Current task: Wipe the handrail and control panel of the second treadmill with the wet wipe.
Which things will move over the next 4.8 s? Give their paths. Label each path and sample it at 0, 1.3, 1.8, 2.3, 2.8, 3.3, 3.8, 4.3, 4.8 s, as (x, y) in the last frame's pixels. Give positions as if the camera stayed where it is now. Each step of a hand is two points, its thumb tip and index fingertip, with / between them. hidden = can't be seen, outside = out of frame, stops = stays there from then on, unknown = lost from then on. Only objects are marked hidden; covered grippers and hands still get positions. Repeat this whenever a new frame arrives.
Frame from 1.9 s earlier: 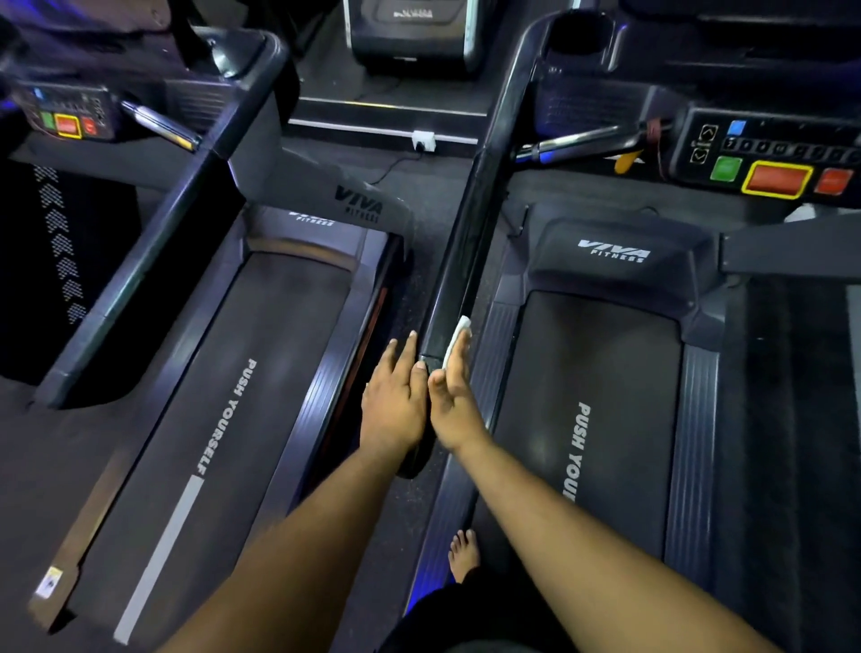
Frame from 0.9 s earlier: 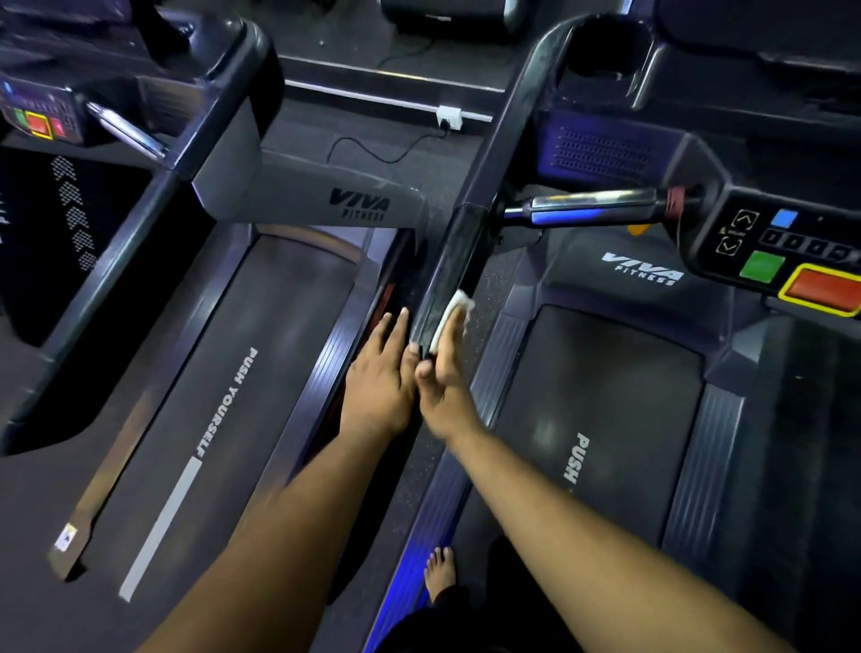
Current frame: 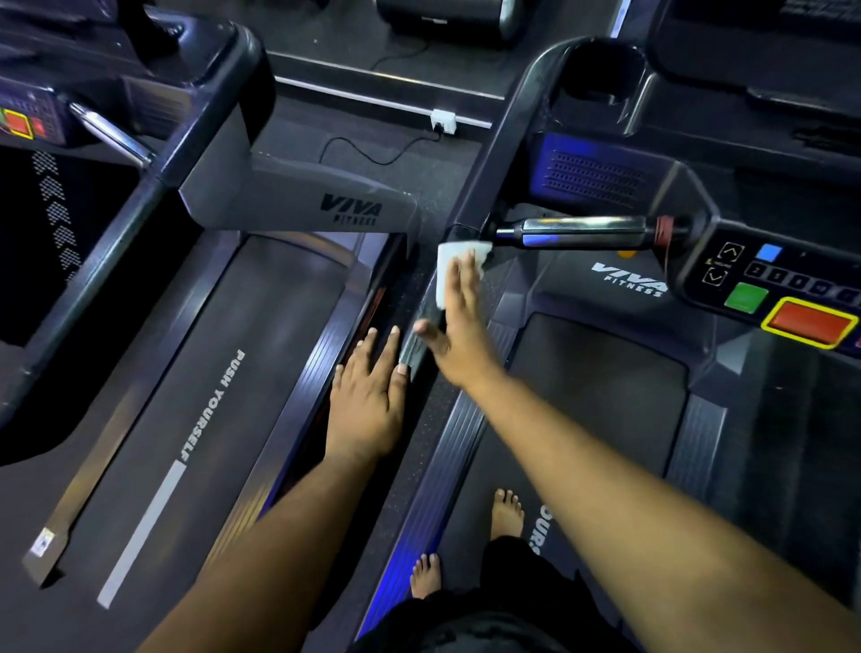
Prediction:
white wet wipe: (459, 269) (458, 313) (438, 378) (410, 425) (332, 566) (341, 597) (508, 454) (577, 332) (598, 229)
left hand: (399, 364)/(393, 327) (388, 379)/(378, 344) (354, 463)/(346, 422) (329, 518)/(323, 464) (305, 579)/(301, 526) (341, 615)/(370, 604) (476, 454)/(503, 449) (553, 324)/(558, 321) (501, 283)/(502, 216)
right hand: (410, 321)/(451, 263) (409, 351)/(457, 302) (401, 412)/(444, 352) (375, 444)/(417, 406) (317, 618)/(318, 567) (340, 626)/(343, 560) (526, 459)/(561, 393) (588, 324)/(594, 334) (584, 260)/(582, 235)

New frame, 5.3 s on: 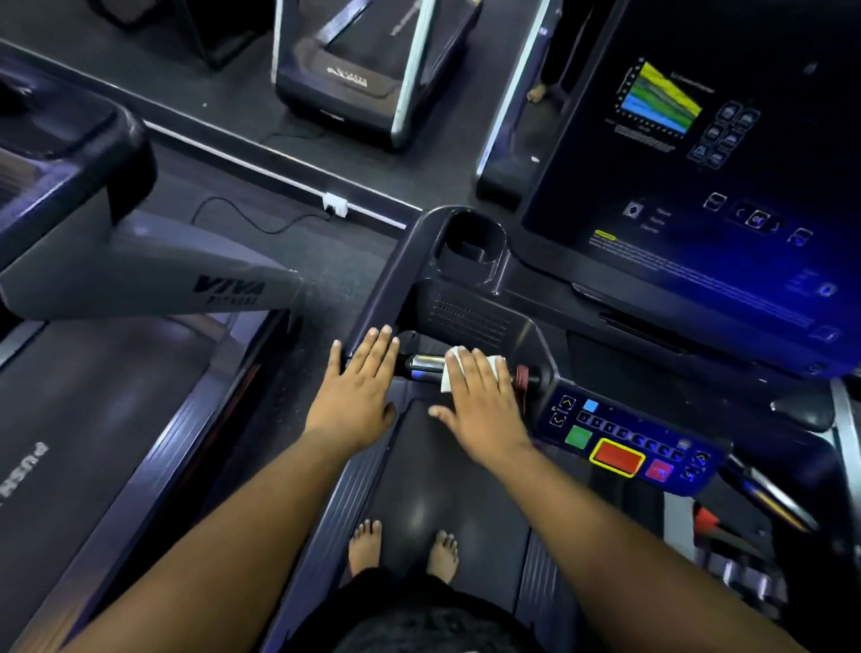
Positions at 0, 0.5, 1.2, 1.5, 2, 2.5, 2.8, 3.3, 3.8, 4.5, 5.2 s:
white wet wipe: (470, 370) (449, 365) (459, 366) (429, 364) (474, 368) (460, 367) (468, 369) (482, 372) (564, 372) (651, 377) (559, 403)
left hand: (396, 400)/(390, 337) (394, 397)/(389, 334) (392, 402)/(384, 333) (391, 401)/(384, 331) (395, 399)/(385, 331) (392, 398)/(384, 332) (394, 398)/(386, 333) (398, 401)/(392, 332) (514, 419)/(511, 346) (556, 433)/(555, 328) (527, 435)/(554, 332)
right hand: (433, 406)/(458, 355) (425, 416)/(435, 354) (432, 396)/(451, 363) (421, 408)/(415, 358) (434, 392)/(470, 362) (430, 421)/(441, 357) (420, 372)/(415, 354) (491, 386)/(466, 354) (533, 390)/(542, 355) (607, 379)/(617, 358) (498, 460)/(547, 395)

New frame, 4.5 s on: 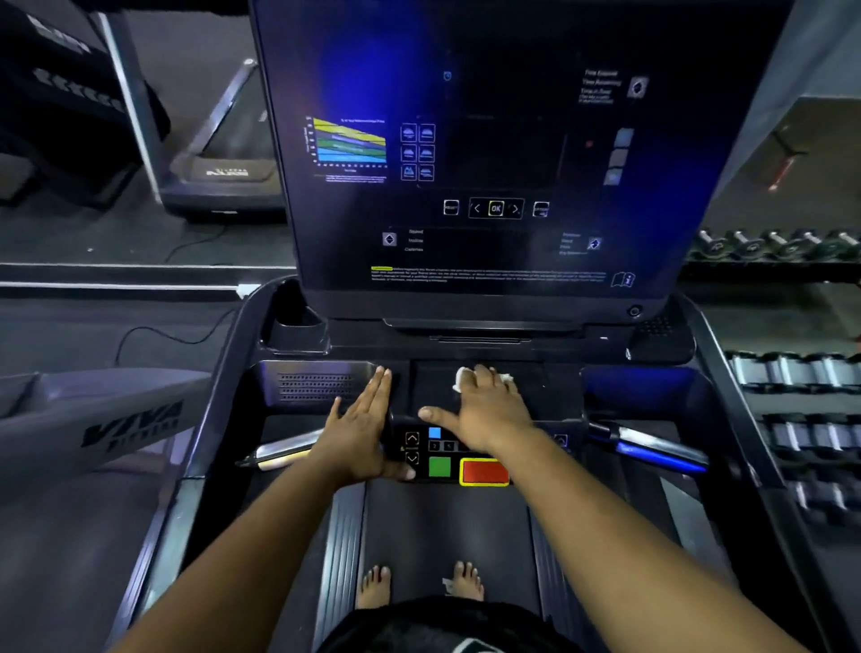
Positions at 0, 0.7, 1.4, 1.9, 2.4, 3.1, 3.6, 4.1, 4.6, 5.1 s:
white wet wipe: (482, 381) (413, 438) (503, 437) (473, 458) (504, 447) (565, 416) (551, 399) (553, 392) (509, 387) (445, 375)
left hand: (415, 471)/(381, 367) (391, 484)/(382, 372) (391, 486)/(381, 371) (396, 484)/(383, 374) (404, 486)/(397, 377) (447, 444)/(434, 385) (444, 442)/(433, 385) (445, 441)/(434, 384) (439, 444)/(428, 388) (392, 454)/(377, 383)
right hand: (418, 408)/(463, 368) (370, 522)/(399, 434) (436, 496)/(490, 429) (421, 533)/(466, 453) (445, 512)/(495, 437) (498, 462)/(549, 402) (496, 430)/(535, 382) (512, 422)/(537, 375) (455, 413)/(495, 372) (376, 396)/(435, 365)

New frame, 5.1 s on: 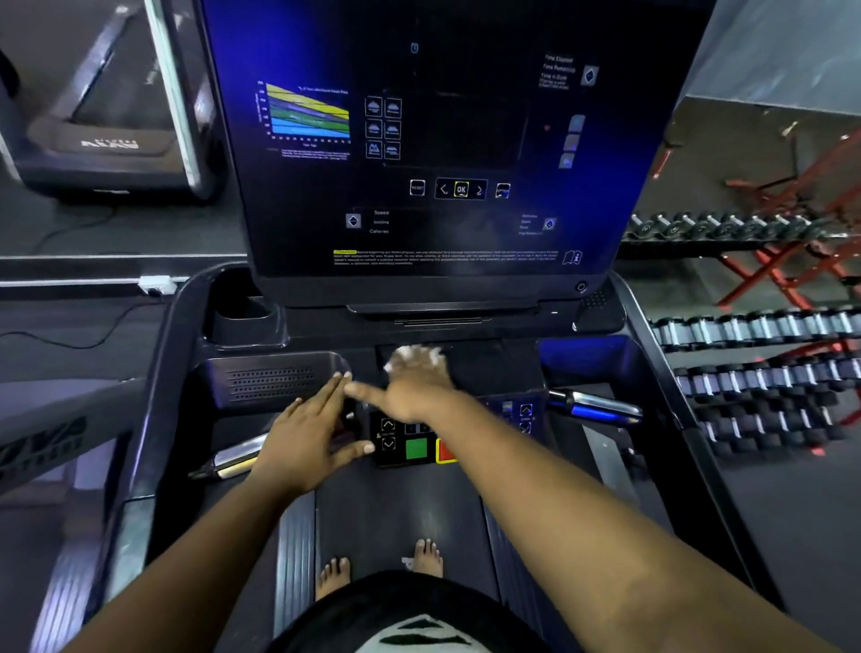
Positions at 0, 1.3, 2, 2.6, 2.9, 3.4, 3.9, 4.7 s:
white wet wipe: (414, 359) (471, 422) (446, 419) (492, 429) (497, 419) (529, 326) (553, 142) (615, 23)
left hand: (370, 443)/(344, 373) (364, 468)/(350, 371) (382, 467)/(363, 375) (395, 469)/(387, 384) (440, 435)/(426, 378) (524, 315)/(511, 316) (552, 104)/(541, 109) outside
right hand: (348, 387)/(401, 350) (409, 490)/(458, 414) (387, 491)/(442, 413) (445, 465)/(492, 420) (501, 447)/(502, 404) (535, 314)/(531, 307) (583, 136)/(564, 146) (633, 23)/(620, 17)

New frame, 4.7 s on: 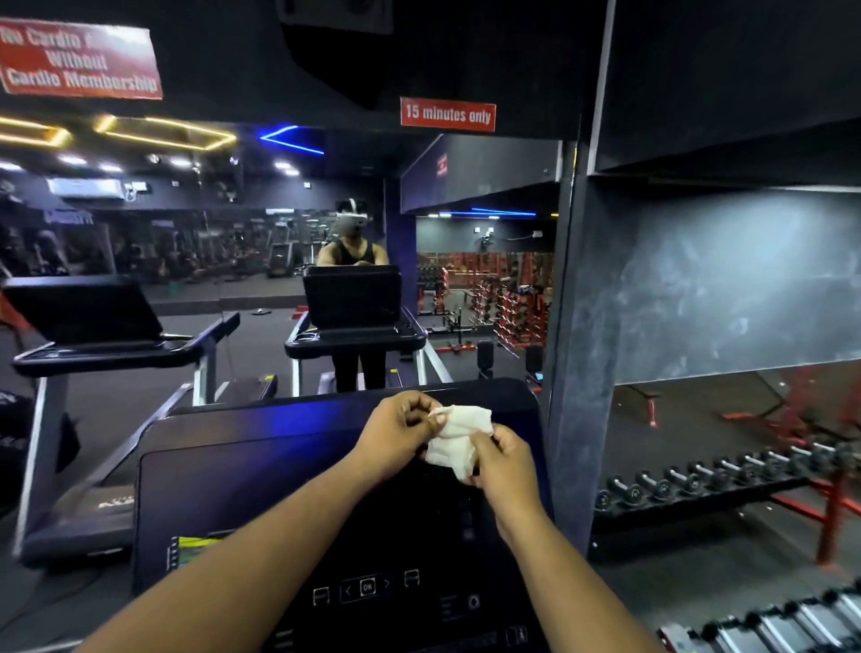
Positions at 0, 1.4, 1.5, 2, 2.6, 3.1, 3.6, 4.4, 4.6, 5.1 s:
white wet wipe: (459, 438) (457, 399) (410, 404) (317, 424) (288, 407) (188, 467) (169, 509) (220, 481) (190, 621) outside
left hand: (442, 419)/(439, 418) (403, 446)/(393, 384) (383, 449)/(372, 387) (245, 482)/(234, 412) (173, 520)/(158, 428) (150, 552)/(143, 441) (127, 592)/(118, 458) (140, 630)/(130, 498) outside/(122, 519) outside/(123, 545)
right hand: (473, 434)/(461, 432) (438, 425)/(448, 384) (390, 444)/(395, 395) (258, 511)/(309, 421) (199, 486)/(282, 392) (122, 597)/(174, 466) (126, 644)/(162, 508) (141, 604)/(210, 474) outside/(179, 613) outside/(185, 651)

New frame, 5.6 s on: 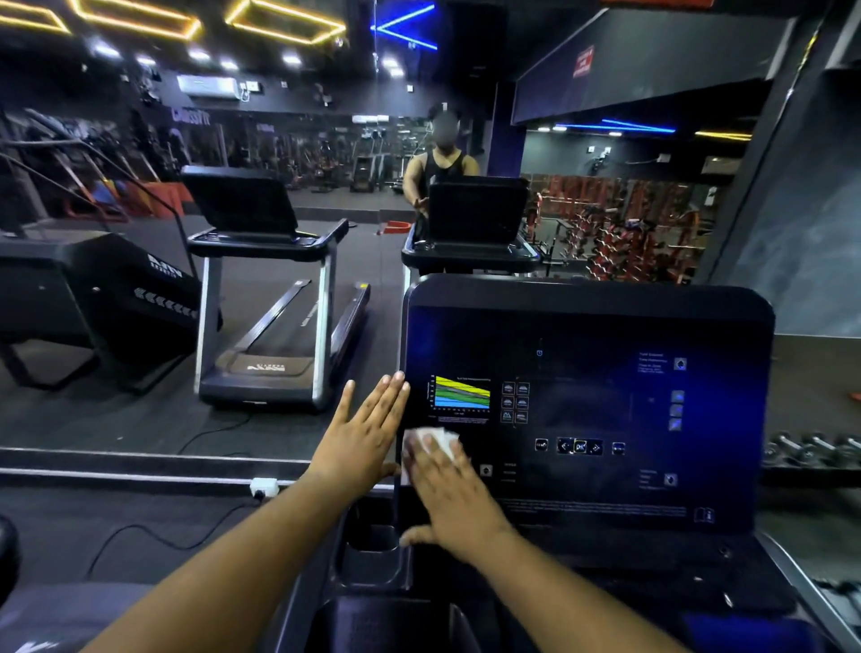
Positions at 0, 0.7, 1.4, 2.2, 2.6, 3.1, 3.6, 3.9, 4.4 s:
white wet wipe: (430, 452) (441, 522) (528, 366) (506, 423) (558, 350) (540, 495) (602, 353) (577, 432) (588, 324)
left hand: (395, 476)/(394, 384) (404, 520)/(407, 430) (435, 496)/(430, 400) (438, 492)/(434, 396) (463, 469)/(455, 386) (482, 467)/(473, 388) (508, 467)/(497, 386) (508, 468)/(497, 387) (532, 437)/(519, 350)
right hand: (402, 540)/(422, 452) (421, 616)/(435, 516) (490, 431)/(514, 353) (492, 504)/(490, 419) (507, 405)/(550, 338) (554, 580)/(531, 488) (548, 415)/(592, 340) (555, 510)/(570, 424) (554, 386)/(586, 311)

